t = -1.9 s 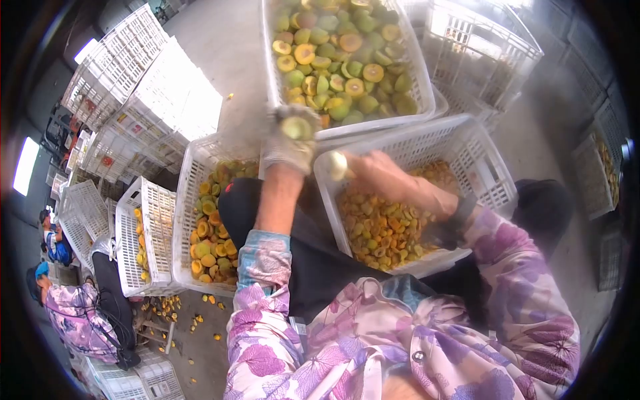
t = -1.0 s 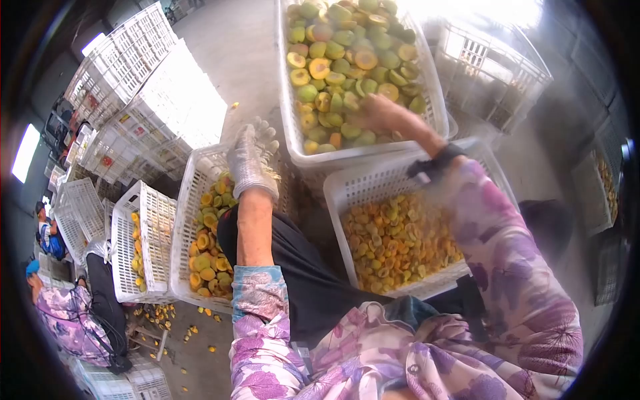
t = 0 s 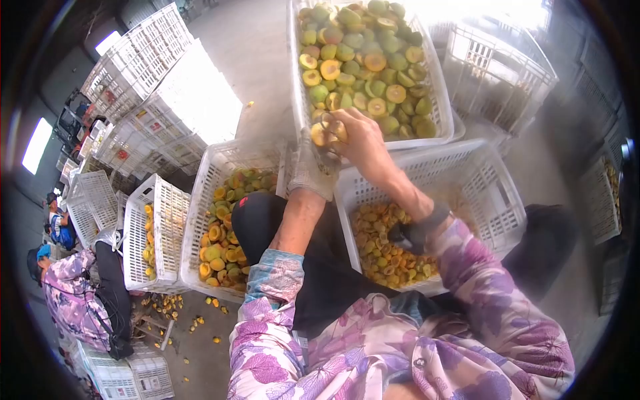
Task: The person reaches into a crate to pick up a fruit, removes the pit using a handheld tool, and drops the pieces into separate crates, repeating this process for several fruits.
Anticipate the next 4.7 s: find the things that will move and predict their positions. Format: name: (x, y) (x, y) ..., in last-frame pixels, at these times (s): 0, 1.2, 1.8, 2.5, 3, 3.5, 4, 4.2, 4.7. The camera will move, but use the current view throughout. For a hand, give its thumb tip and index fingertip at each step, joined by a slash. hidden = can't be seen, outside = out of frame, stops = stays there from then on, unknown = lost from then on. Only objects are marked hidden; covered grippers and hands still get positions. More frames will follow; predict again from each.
metal pitting tool: (335, 130) (334, 162) (366, 184) (349, 151) (334, 121) (326, 131) (328, 148) (332, 154) (342, 170)
green peach half: (321, 134) (322, 154) (316, 154) hidden hidden hidden hidden hidden hidden
green peach half: hidden hidden hidden hidden (306, 126) (315, 131) (317, 141) (323, 144) (338, 155)
left hand: (327, 140)/(324, 125) (295, 123)/(322, 142) (290, 125)/(309, 138) (283, 118)/(294, 119) (297, 125)/(310, 114) (294, 121)/(317, 116) (295, 122)/(319, 124) (298, 120)/(328, 133) (319, 118)/(341, 144)
right hand: (337, 140)/(335, 119) (341, 185)/(344, 189) (381, 210)/(374, 205) (343, 102)/(340, 98) (334, 138)/(335, 121) (336, 146)/(341, 139) (328, 168)/(333, 168) (334, 172)/(338, 175) (344, 189)/(351, 192)

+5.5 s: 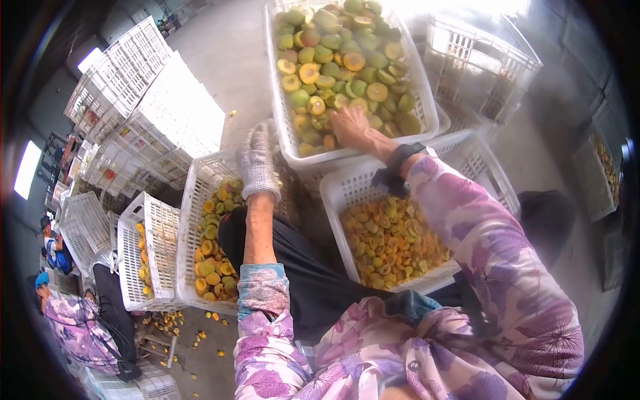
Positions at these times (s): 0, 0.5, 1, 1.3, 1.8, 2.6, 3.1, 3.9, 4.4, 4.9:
metal pitting tool: (326, 146) (326, 129) (322, 138) (318, 143) (336, 149) (325, 165) (329, 178) hidden hidden (314, 125)
green peach half: hidden (313, 136) (312, 137) (307, 141) (322, 150) (315, 161) (322, 168) (242, 162) hidden hidden
left hand: (256, 128)/(261, 127) (299, 130)/(315, 120) (297, 128)/(307, 118) (289, 130)/(307, 124) (309, 131)/(326, 130) (289, 139)/(315, 144) (296, 138)/(317, 152) (213, 140)/(230, 144) (279, 121)/(279, 117) (310, 135)/(310, 126)
right hand: (337, 128)/(338, 124) (327, 141)/(334, 133) (330, 152)/(336, 148) (325, 155)/(333, 150) (342, 159)/(344, 150) (332, 191)/(333, 175) (332, 197)/(338, 198) (410, 233)/(404, 228) (368, 95)/(369, 94) (318, 145)/(313, 113)

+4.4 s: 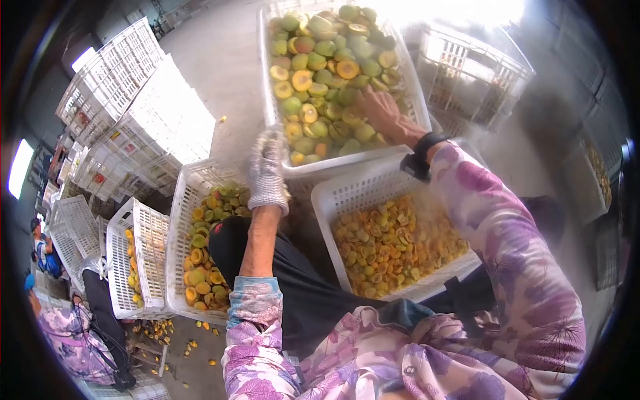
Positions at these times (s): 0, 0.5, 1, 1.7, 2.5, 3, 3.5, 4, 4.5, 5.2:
metal pitting tool: hidden (308, 134) (310, 163) (324, 164) (317, 168) (333, 162) (326, 195) hidden hidden (330, 111)
green peach half: hidden (300, 152) (289, 156) (309, 155) (308, 162) (321, 149) (315, 178) hidden hidden hidden
left hand: (273, 130)/(272, 125) (303, 144)/(303, 135) (261, 139)/(288, 134) (285, 135)/(313, 139) (284, 134)/(310, 142) (304, 127)/(331, 135) (292, 135)/(308, 159) (205, 144)/(188, 142) (247, 129)/(250, 123) (264, 143)/(276, 139)
right hand: (361, 103)/(362, 102) (312, 155)/(307, 121) (316, 179)/(322, 166) (323, 192)/(324, 195) (325, 187)/(325, 165) (337, 173)/(339, 169) (335, 223)/(338, 217) (342, 145)/(347, 147) (330, 144)/(327, 144) (325, 126)/(327, 130)

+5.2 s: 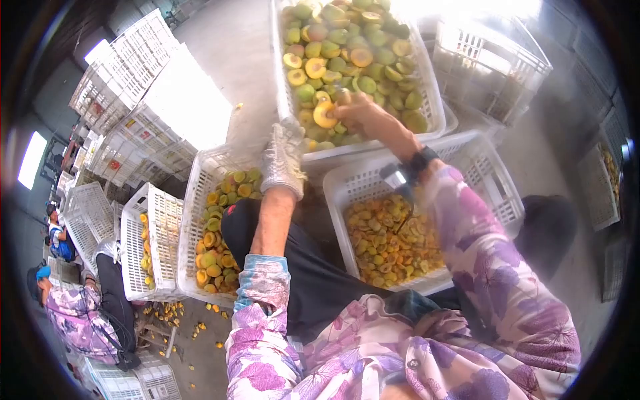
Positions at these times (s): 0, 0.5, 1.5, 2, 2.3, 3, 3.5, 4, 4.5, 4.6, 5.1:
metal pitting tool: (342, 99) (330, 123) (314, 142) (321, 152) (331, 164) (369, 186) (357, 154) (346, 125) (335, 100) (328, 102) (321, 139)
green peach half: (325, 114) (289, 137) (303, 140) (310, 149) (322, 155) (345, 168) hidden hidden hidden hidden hidden
green peach half: hidden hidden hidden hidden hidden hidden hidden hidden (328, 132) (314, 134) (308, 138)
peach pit: hidden (289, 137) hidden hidden hidden (356, 186) hidden hidden hidden hidden hidden
left hand: (276, 130)/(288, 126) (267, 130)/(293, 124) (278, 126)/(302, 123) (281, 123)/(306, 131) (297, 121)/(325, 142) (322, 122)/(344, 144) (241, 123)/(227, 115) (269, 122)/(276, 117) (321, 135)/(329, 124) (292, 124)/(313, 117) (284, 122)/(305, 117)
right hand: (336, 113)/(339, 117) (326, 130)/(332, 123) (319, 157)/(325, 150) (329, 171)/(332, 162) (342, 181)/(343, 170) (383, 204)/(382, 197) (369, 127)/(375, 123) (366, 140)/(364, 134) (345, 119)/(335, 119) (336, 119)/(328, 107) (326, 154)/(335, 148)

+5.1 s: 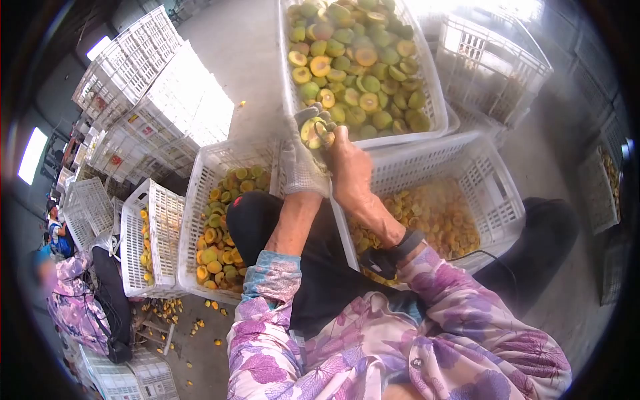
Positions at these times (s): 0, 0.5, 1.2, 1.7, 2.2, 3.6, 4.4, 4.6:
metal pitting tool: (326, 135) (323, 149) (349, 172) (404, 212) hidden (320, 132) (334, 156) (337, 151)
green peach half: (314, 133) (309, 146) (345, 167) (330, 154) hidden hidden hidden hidden
green peach half: hidden hidden hidden hidden hidden (310, 130) (330, 141) (329, 134)
left hand: (290, 116)/(311, 112) (285, 125)/(306, 132) (326, 123)/(342, 148) (310, 119)/(328, 137) (271, 122)/(264, 116) (281, 116)/(307, 112) (319, 107)/(331, 130) (315, 102)/(334, 117)
right hand: (331, 150)/(340, 144) (325, 159)/(330, 157) (345, 185)/(350, 185) (418, 219)/(411, 208) (370, 112)/(371, 111) (332, 150)/(336, 142) (338, 174)/(340, 161) (341, 173)/(333, 169)

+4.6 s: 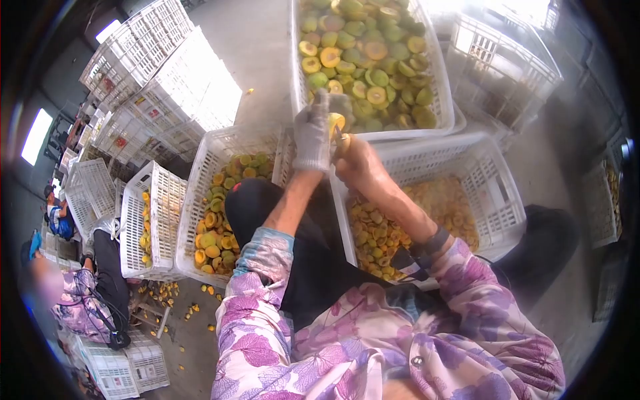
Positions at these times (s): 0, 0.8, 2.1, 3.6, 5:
metal pitting tool: (342, 141) (334, 153) (336, 161) hidden (326, 114)
green peach half: (335, 124) (325, 147) (331, 147) hidden hidden
left hand: (323, 91)/(340, 107) (298, 112)/(318, 126) (307, 104)/(329, 131) (304, 105)/(312, 102) (289, 97)/(316, 92)
right hand: (344, 163)/(337, 158) (348, 173)/(344, 151) (344, 183)/(345, 182) (407, 125)/(401, 119) (335, 134)/(340, 124)

